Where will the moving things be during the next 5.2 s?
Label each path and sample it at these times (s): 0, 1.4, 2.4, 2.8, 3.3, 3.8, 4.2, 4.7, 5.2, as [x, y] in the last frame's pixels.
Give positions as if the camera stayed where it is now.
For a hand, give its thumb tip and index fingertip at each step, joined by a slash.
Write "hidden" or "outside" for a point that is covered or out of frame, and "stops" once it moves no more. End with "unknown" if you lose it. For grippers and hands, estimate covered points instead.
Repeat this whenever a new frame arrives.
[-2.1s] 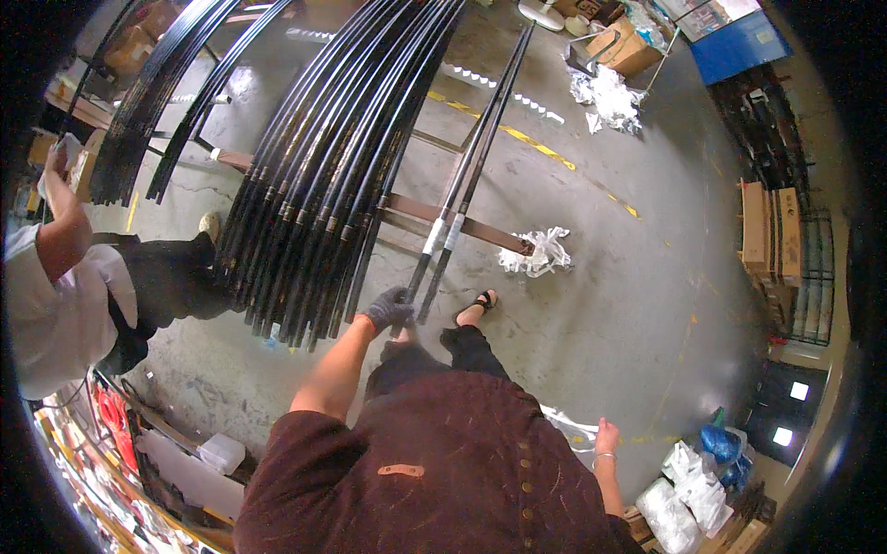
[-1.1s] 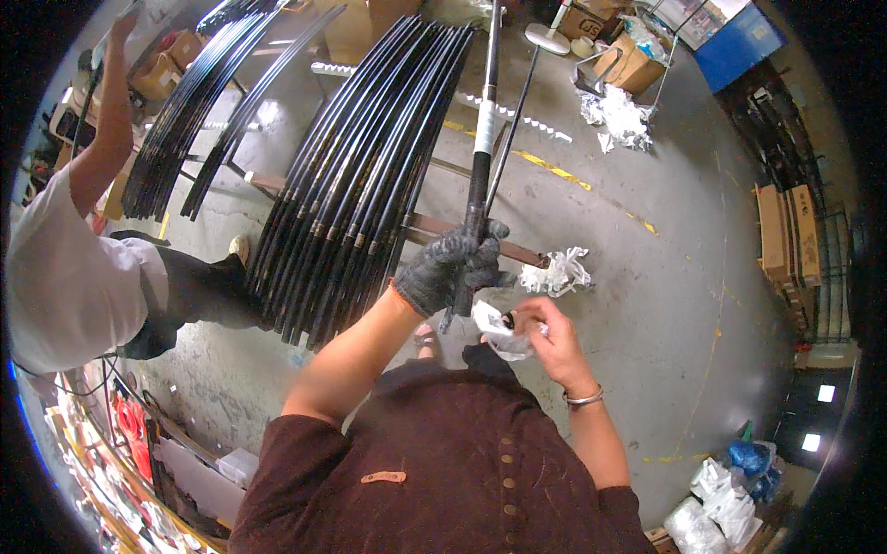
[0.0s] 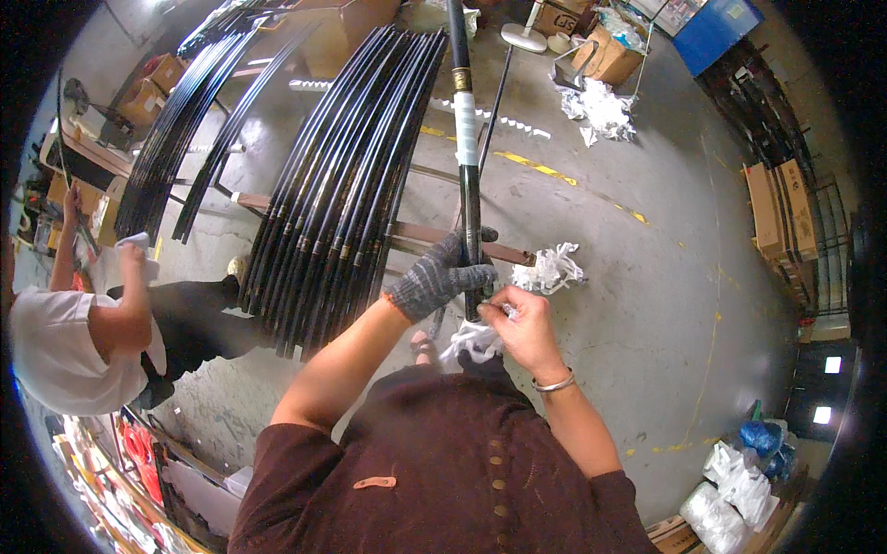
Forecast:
long black fishing rod: [467, 145] [455, 154] [559, 183] [561, 178] [549, 171] [402, 167] [325, 172] [392, 166] [399, 193]
bunch of white wrapping strips: [471, 342] [561, 334] [500, 317] [506, 302] [483, 316] [536, 311] [606, 396] [605, 433] [603, 469]
left hand: [490, 275]/[493, 238] [466, 254]/[468, 226] [506, 272]/[508, 236] [514, 265]/[511, 222] [501, 281]/[519, 232] [374, 282]/[402, 258] [332, 272]/[334, 234] [376, 258]/[372, 237] [401, 268]/[399, 254]
right hand: [486, 308]/[493, 310] [586, 309]/[593, 315] [514, 267]/[521, 257] [518, 266]/[522, 264] [493, 264]/[502, 260] [572, 289]/[581, 292] [631, 396]/[636, 401] [588, 457]/[595, 467] [610, 464]/[621, 462]

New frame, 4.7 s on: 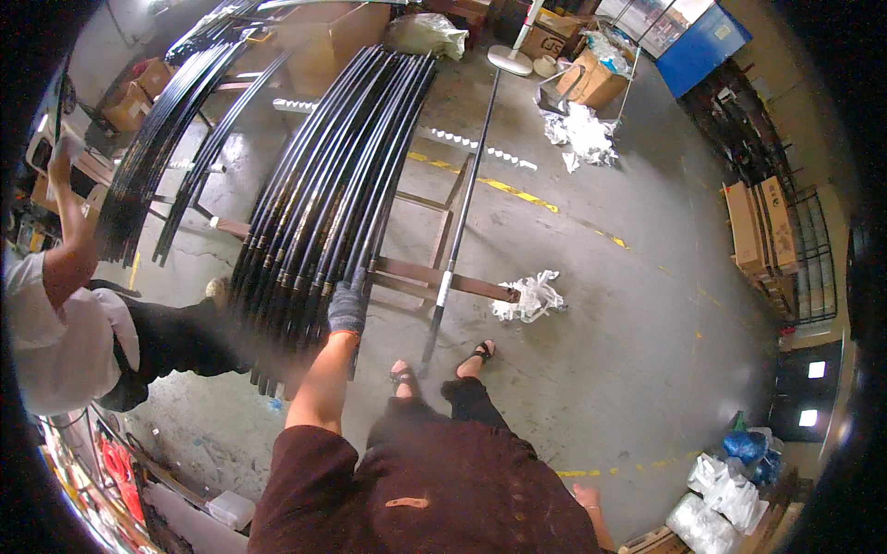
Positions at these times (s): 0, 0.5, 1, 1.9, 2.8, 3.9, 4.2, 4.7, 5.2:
long black fishing rod: [380, 205] [386, 235] [419, 218] stops
long black fishing rod: [467, 201] [467, 201] [469, 246] [481, 208] [442, 216] [558, 241] [542, 245] [462, 252] [363, 239]
bunch of white wrapping strips: [589, 460] [587, 497] [562, 441] [470, 363] [513, 370] [471, 342] [501, 345] [535, 347] [598, 432]
left hand: [359, 293]/[356, 271] [384, 304]/[382, 289] [447, 348]/[451, 341] [488, 335]/[484, 291] [469, 303]/[467, 280] [497, 334]/[503, 277] [469, 344]/[482, 281] [412, 358]/[433, 313] [345, 330]/[356, 284]
right hand: [572, 484]/[578, 492] [594, 490]/[604, 487] [598, 444]/[596, 437] [495, 345]/[498, 343] [529, 345]/[534, 346] [502, 315]/[501, 307] [488, 323]/[492, 321] [540, 330]/[547, 328] [624, 410]/[627, 411]

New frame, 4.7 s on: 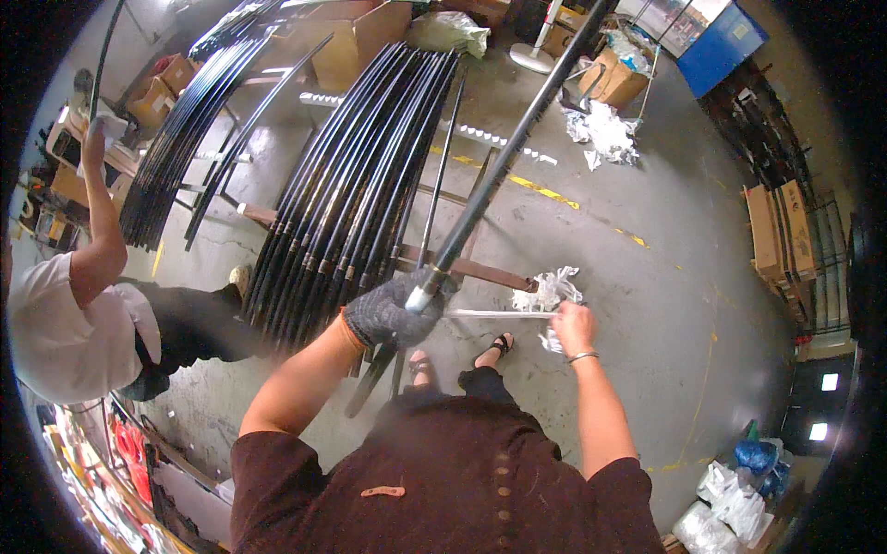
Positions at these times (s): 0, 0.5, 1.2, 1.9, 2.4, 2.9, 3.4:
long black fishing rod: [434, 205] [434, 205] [434, 205] [453, 191] [452, 182] [452, 182] hidden
long black fishing rod: [471, 216] [383, 207] [455, 211] [465, 189] [459, 184] stops
bunch of white wrapping strips: [553, 339] [613, 429] [599, 338] [596, 271] [576, 290] stops
left hand: [427, 328]/[450, 289] [366, 304]/[378, 263] [405, 307]/[397, 286] [388, 298]/[381, 274] [385, 274]/[363, 245] [381, 290]/[382, 256] [407, 283]/[408, 250]
right hand: [556, 317]/[563, 316] [638, 406]/[642, 407] [630, 321]/[632, 324] [619, 270]/[627, 253] [627, 268]/[630, 254] [564, 480]/[567, 480] [553, 483]/[552, 483]

